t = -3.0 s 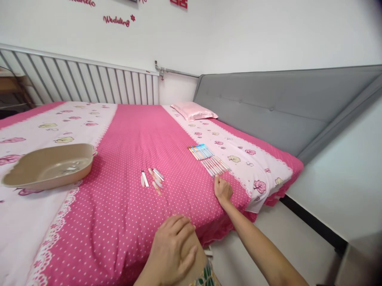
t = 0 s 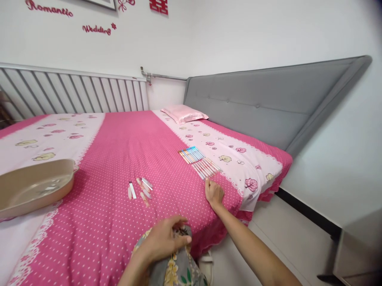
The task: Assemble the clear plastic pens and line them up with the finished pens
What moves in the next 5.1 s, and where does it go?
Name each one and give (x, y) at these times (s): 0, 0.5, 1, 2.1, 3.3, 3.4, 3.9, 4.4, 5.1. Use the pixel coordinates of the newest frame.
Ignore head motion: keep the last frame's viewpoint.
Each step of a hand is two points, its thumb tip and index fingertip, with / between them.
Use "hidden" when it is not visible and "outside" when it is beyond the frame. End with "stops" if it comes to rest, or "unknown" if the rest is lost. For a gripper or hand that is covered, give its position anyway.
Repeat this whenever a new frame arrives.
white pen refill: (133, 190) (133, 190) (133, 190) (133, 190) (129, 200) (126, 199) (112, 177) (109, 177) (103, 193)
clear pen tip section: (130, 192) (130, 192) (130, 192) (129, 199) (108, 201) (108, 200) (115, 201) (116, 201) (111, 202)
left hand: (188, 238)/(187, 224) (166, 232)/(173, 247) (127, 236)/(126, 249) (126, 205)/(133, 197) (111, 201)/(114, 201) (110, 201)/(114, 201) (117, 203)/(117, 202) (119, 203)/(120, 203) (114, 203)/(116, 201)
right hand: (208, 179)/(207, 187) (208, 182)/(209, 189) (201, 181)/(203, 189) (145, 186)/(147, 184) (134, 192)/(131, 199) (131, 191)/(128, 197) (118, 184)/(119, 166) (116, 187)/(119, 165) (114, 192)/(106, 187)

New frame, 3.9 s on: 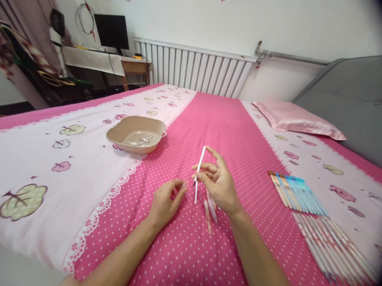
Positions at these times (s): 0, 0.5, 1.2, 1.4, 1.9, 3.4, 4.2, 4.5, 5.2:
clear pink pen barrel: (219, 191) (219, 191) (219, 191) (219, 191) (218, 190) (209, 165) (197, 171) stops
white pen refill: (200, 164) (198, 163) (181, 177) (181, 176) (182, 175) (191, 184) (189, 183) hidden hidden
right hand: (198, 172)/(206, 148) (194, 174)/(209, 148) (189, 179)/(184, 166) (211, 168)/(212, 152) (213, 189)/(216, 185) (210, 164)/(210, 155) (196, 175)/(194, 165) (190, 181)/(189, 170) (190, 182)/(188, 172)

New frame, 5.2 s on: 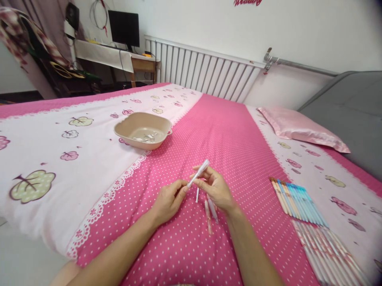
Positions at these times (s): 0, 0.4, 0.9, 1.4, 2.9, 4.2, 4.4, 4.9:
right hand: (194, 180)/(193, 170) (191, 182)/(196, 179) (198, 179)/(197, 161) (194, 180)/(197, 164) (196, 180)/(197, 163) (193, 181)/(196, 167) (192, 180)/(197, 173) (193, 180)/(196, 173)

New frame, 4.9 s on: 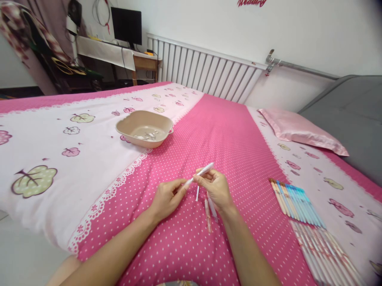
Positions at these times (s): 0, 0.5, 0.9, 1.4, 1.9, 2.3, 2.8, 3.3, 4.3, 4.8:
clear pink pen barrel: (204, 170) (203, 170) (199, 168) (197, 168) (198, 170) (198, 170) (194, 169) (195, 171) (171, 156) (242, 179)
clear pen tip section: (186, 184) (189, 187) (188, 191) (189, 193) (189, 195) (189, 195) (189, 195) (189, 198) (178, 175) (243, 206)
left hand: (188, 186)/(190, 185) (189, 186)/(191, 197) (192, 190)/(190, 199) (192, 192)/(190, 199) (192, 192)/(191, 202) (193, 193)/(191, 202) (191, 190)/(193, 201) (193, 196)/(188, 204) (182, 177)/(186, 178) (171, 194)/(171, 185)
right hand: (194, 178)/(197, 172) (197, 179)/(196, 163) (195, 180)/(194, 164) (193, 180)/(193, 164) (193, 180)/(194, 166) (193, 182)/(192, 166) (193, 181)/(191, 166) (191, 187)/(192, 170) (181, 182)/(181, 175) (246, 209)/(244, 199)

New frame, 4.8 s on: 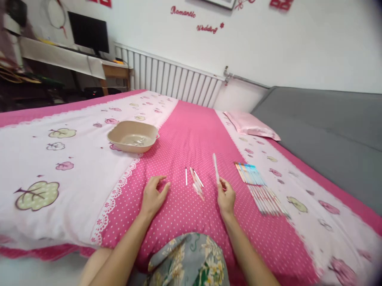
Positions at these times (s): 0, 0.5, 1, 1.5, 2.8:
clear pink pen barrel: (215, 164) (243, 195) (244, 196) (244, 196) (255, 193)
clear pen tip section: (218, 182) (251, 212) (254, 216) (255, 215) (262, 208)
left hand: (169, 183)/(167, 179) (168, 203)/(163, 189) stops
right hand: (219, 182)/(218, 178) (252, 214)/(251, 212) (255, 219)/(255, 221) (261, 219)/(256, 221) (266, 213)/(263, 214)

